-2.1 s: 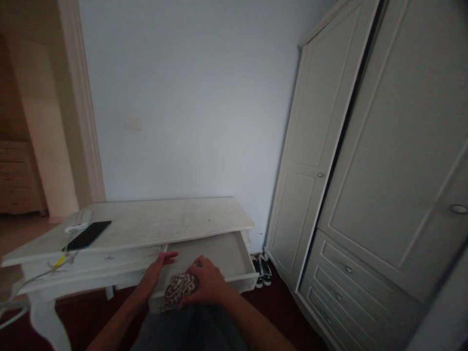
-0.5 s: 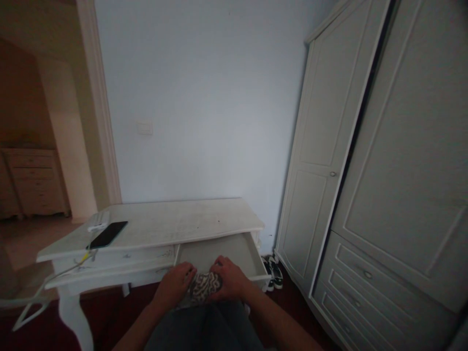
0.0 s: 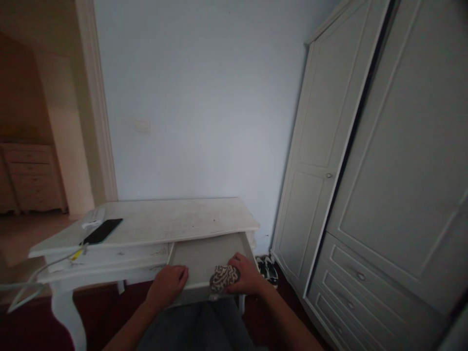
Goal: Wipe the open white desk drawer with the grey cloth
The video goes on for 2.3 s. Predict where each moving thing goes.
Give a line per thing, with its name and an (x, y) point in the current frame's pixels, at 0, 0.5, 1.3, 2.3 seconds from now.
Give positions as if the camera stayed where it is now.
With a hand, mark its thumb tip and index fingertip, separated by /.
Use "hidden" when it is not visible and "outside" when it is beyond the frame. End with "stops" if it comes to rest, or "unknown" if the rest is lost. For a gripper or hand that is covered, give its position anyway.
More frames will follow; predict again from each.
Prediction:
grey patterned cloth: (224, 279) (210, 282) (185, 286) (161, 289)
left hand: (188, 270)/(185, 280) (187, 270)/(184, 283) (182, 265)/(185, 267) (165, 256)/(172, 257)
right hand: (224, 296)/(226, 271) (212, 301)/(214, 273) (182, 308)/(188, 277) (160, 312)/(166, 278)

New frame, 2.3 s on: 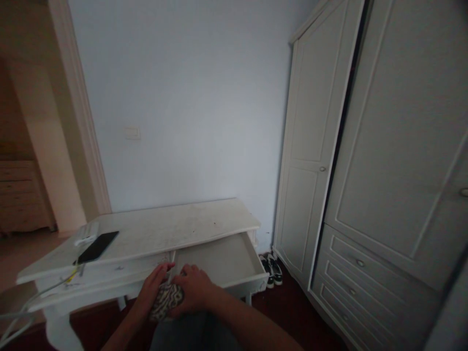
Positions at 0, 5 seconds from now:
grey patterned cloth: (166, 300) (274, 272)
left hand: (168, 266)/(175, 266) (213, 300)/(207, 294)
right hand: (167, 324)/(171, 288) (260, 258)/(258, 258)

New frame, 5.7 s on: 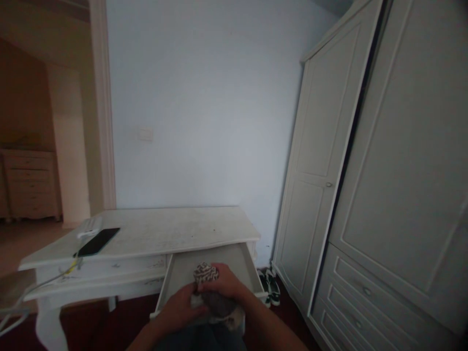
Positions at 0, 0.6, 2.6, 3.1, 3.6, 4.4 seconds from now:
grey patterned cloth: (216, 294) (166, 273) hidden (161, 293) (166, 297) (212, 301)
left hand: (207, 306)/(204, 288) (175, 267)/(169, 252) unknown
right hand: (199, 290)/(203, 278) (196, 300)/(199, 287) (192, 315)/(203, 307) (193, 315)/(203, 307) (223, 288)/(226, 284) (239, 280)/(238, 278)

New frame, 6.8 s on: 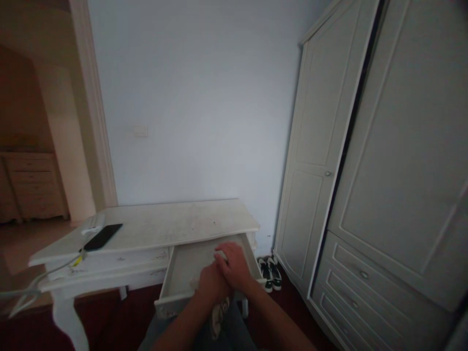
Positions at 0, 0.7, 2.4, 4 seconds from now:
grey patterned cloth: (219, 307) (213, 302) (233, 291) (262, 274)
left hand: (234, 278)/(230, 268) (224, 284)/(226, 269) (196, 267)/(196, 279) (203, 277)/(196, 290)
right hand: (219, 255)/(217, 253) (214, 262)/(215, 269) (236, 298)/(230, 273) (251, 255)/(251, 257)

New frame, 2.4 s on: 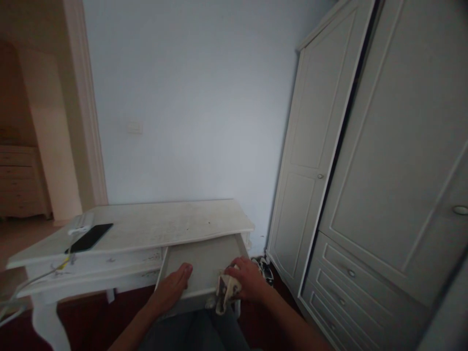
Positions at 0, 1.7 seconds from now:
grey patterned cloth: (227, 290) (255, 272)
left hand: (190, 266)/(190, 278) (197, 276)/(190, 289)
right hand: (230, 296)/(225, 271) (245, 253)/(245, 256)

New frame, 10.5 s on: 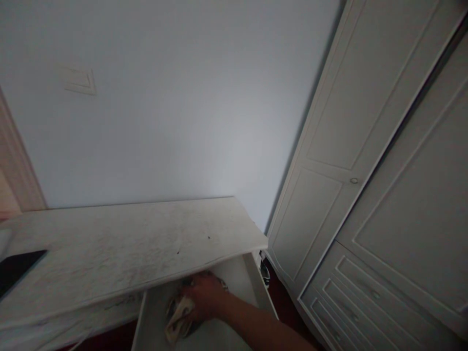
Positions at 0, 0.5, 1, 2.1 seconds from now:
grey patterned cloth: (186, 310) (198, 349) hidden (218, 350)
right hand: (184, 323)/(179, 294) outside unknown

